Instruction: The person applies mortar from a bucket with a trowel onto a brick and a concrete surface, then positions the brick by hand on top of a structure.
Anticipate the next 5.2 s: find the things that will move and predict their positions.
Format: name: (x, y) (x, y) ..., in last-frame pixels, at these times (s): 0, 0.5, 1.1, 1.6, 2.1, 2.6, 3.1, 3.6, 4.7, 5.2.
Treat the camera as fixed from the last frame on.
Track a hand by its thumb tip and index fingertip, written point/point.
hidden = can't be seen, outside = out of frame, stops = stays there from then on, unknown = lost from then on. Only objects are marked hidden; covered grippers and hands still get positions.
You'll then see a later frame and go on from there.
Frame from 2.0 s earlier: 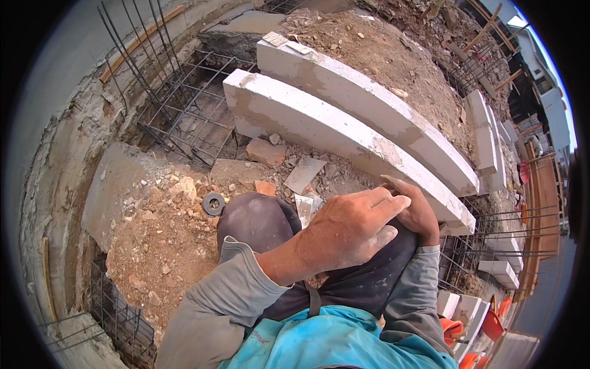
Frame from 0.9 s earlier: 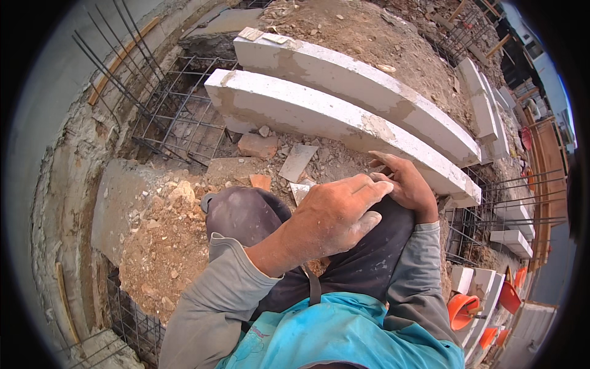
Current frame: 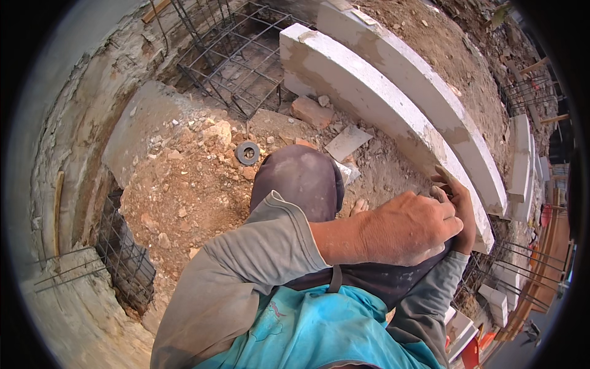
shiny steel trowel with wooden handle: hidden hidden (402, 251) (402, 251) (394, 242) (416, 259) (416, 239) stops
left hand: (434, 248)/(453, 225) (417, 232)/(448, 214) (402, 157)/(417, 141) (403, 150)/(415, 137) (349, 127)/(357, 107) (400, 170)/(409, 146) (364, 168)/(371, 156) (338, 201)/(353, 190) (441, 165)/(421, 157) (439, 334)/(425, 322)
right hand: (434, 189)/(437, 167) (415, 184)/(421, 169) (440, 253)/(448, 244) (375, 318)/(376, 318) (368, 245)/(374, 246) (389, 253)/(398, 257) (379, 247)/(401, 245) (380, 303)/(380, 298) outside (440, 353)/(443, 350)

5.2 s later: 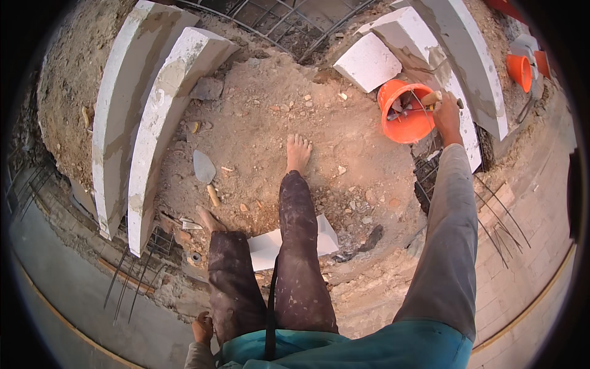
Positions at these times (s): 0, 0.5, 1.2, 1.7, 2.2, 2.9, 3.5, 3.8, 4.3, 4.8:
dark mortar-stained trowel with wooden handle: (418, 102) (434, 107) (177, 289) (157, 309) (163, 310) (200, 298) (162, 303) (195, 292) (179, 315) (157, 297)
left hand: (208, 319)/(207, 313) (239, 324)/(238, 320) (225, 313)/(225, 306) (237, 335)/(239, 328) (237, 349)/(240, 346) (206, 349)/(206, 348) (202, 335)/(202, 334) (185, 303)/(183, 300) (176, 315)/(176, 309) (167, 306)/(167, 303)
right hand: (439, 102)/(442, 90) (457, 116)/(466, 117) (203, 335)/(207, 318) (136, 327)/(144, 316) (160, 322)/(160, 317) (209, 312)/(207, 304) (177, 317)/(170, 314) (203, 300)/(205, 299) (185, 324)/(185, 322) (197, 324)/(196, 325)

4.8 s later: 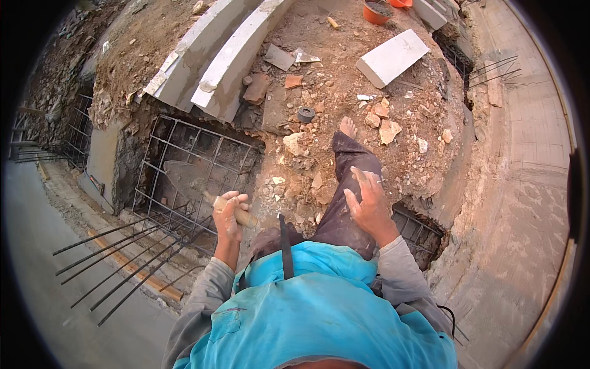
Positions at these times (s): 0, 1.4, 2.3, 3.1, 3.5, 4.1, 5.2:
dark mortar-stained trowel with wooden handle: (205, 192) (433, 85) (384, 130) (383, 240) (410, 219) (437, 214) (419, 198)
orange bucket of mortar: (377, 11) (377, 11) (403, 12) (391, 63) (401, 58) (352, 77) (327, 146)
left hand: (233, 198)/(234, 193) (370, 14)/(359, 13) (406, 14)/(403, 9) (393, 46)/(384, 52) (412, 56)/(404, 61) (384, 81)/(374, 83) (357, 153)/(347, 159)
right hand: (344, 195)/(349, 169) (427, 84)/(429, 91) (381, 122)/(385, 137) (375, 256)/(377, 262) (410, 237)/(412, 240) (436, 231)/(439, 229) (406, 221)/(413, 216)

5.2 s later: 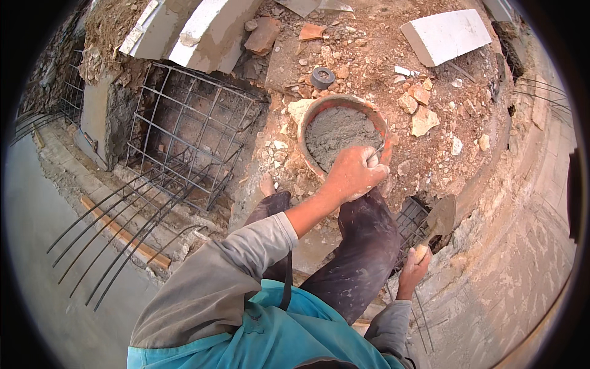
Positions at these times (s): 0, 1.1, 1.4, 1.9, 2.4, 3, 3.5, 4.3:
dark mortar-stained trowel with wooden handle: (436, 228) (376, 146) (378, 147) (377, 150) (392, 156) (357, 171) (369, 156) (358, 143)
orange bucket of mortar: (344, 138) (366, 136) stops
left hand: (382, 169)/(366, 170) (177, 153)/(166, 145) (196, 76)/(186, 55) (192, 75)/(183, 49) (190, 78)/(181, 51) (191, 74)/(183, 51) (333, 120)/(336, 108) (336, 125)/(340, 115)
right hand: (412, 249)/(422, 244) (381, 161)/(385, 157) (381, 165)/(386, 157) (380, 169)/(385, 160) (396, 187)/(402, 173) (353, 213)/(366, 195) (363, 181)/(375, 173) (345, 156)/(352, 151)

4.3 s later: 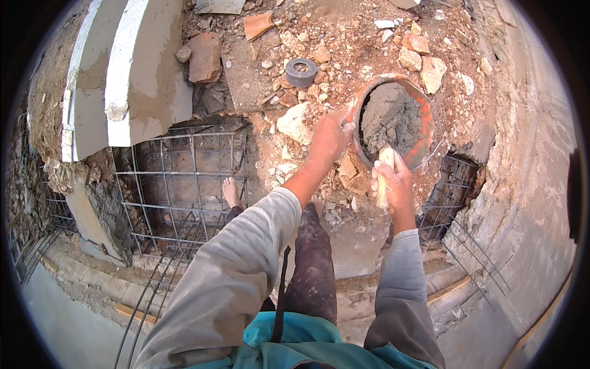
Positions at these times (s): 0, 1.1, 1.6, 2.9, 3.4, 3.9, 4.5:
dark mortar-stained trowel with wooden handle: (385, 138) (212, 236) (269, 155) (415, 139) (237, 206) (232, 144) (422, 124)
orange bucket of mortar: (393, 123) (374, 124) (374, 124) (392, 124) (388, 124) (388, 124) (399, 126)
left hand: (348, 126)/(346, 110) (133, 106)/(104, 102) (135, 109)/(107, 101) (349, 122)/(325, 104) (250, 222)/(241, 217) (245, 219)/(241, 218) (354, 122)/(344, 102)
right hand: (378, 162)/(381, 150) (225, 228)/(220, 223) (287, 182)/(287, 162) (412, 167)/(417, 162) (269, 220)/(258, 204) (239, 148)/(241, 147) (433, 149)/(433, 142)

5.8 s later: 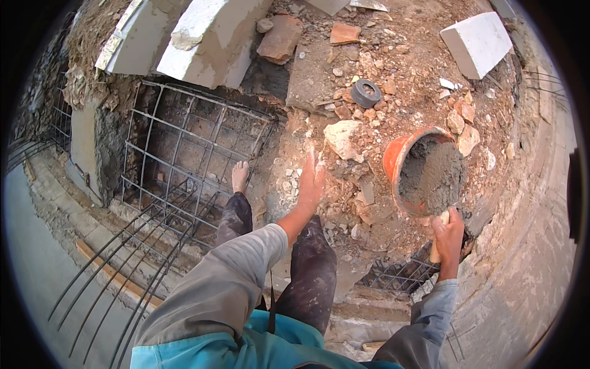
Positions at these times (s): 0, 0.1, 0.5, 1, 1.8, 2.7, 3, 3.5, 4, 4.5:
dark mortar-stained trowel with wooden handle: (444, 189) (436, 181) (234, 214) (255, 147) (437, 179) (438, 179) (340, 171) (261, 103) (430, 194) (422, 173)
left hand: (322, 166)/(310, 148) (284, 183)/(272, 169) (258, 214)/(247, 208) (262, 216)/(257, 211) (400, 143)/(400, 132) (366, 152)/(355, 135) (271, 200)/(263, 193) (250, 204)/(250, 205) (303, 191)/(298, 178) (401, 158)/(398, 142)
right hand: (433, 216)/(440, 218) (428, 217)/(436, 215) (269, 224)/(266, 209) (272, 152)/(275, 149) (436, 202)/(438, 196) (425, 208)/(433, 205) (354, 209)/(357, 191) (261, 126)/(267, 126) (424, 228)/(432, 213) (411, 201)/(416, 198)

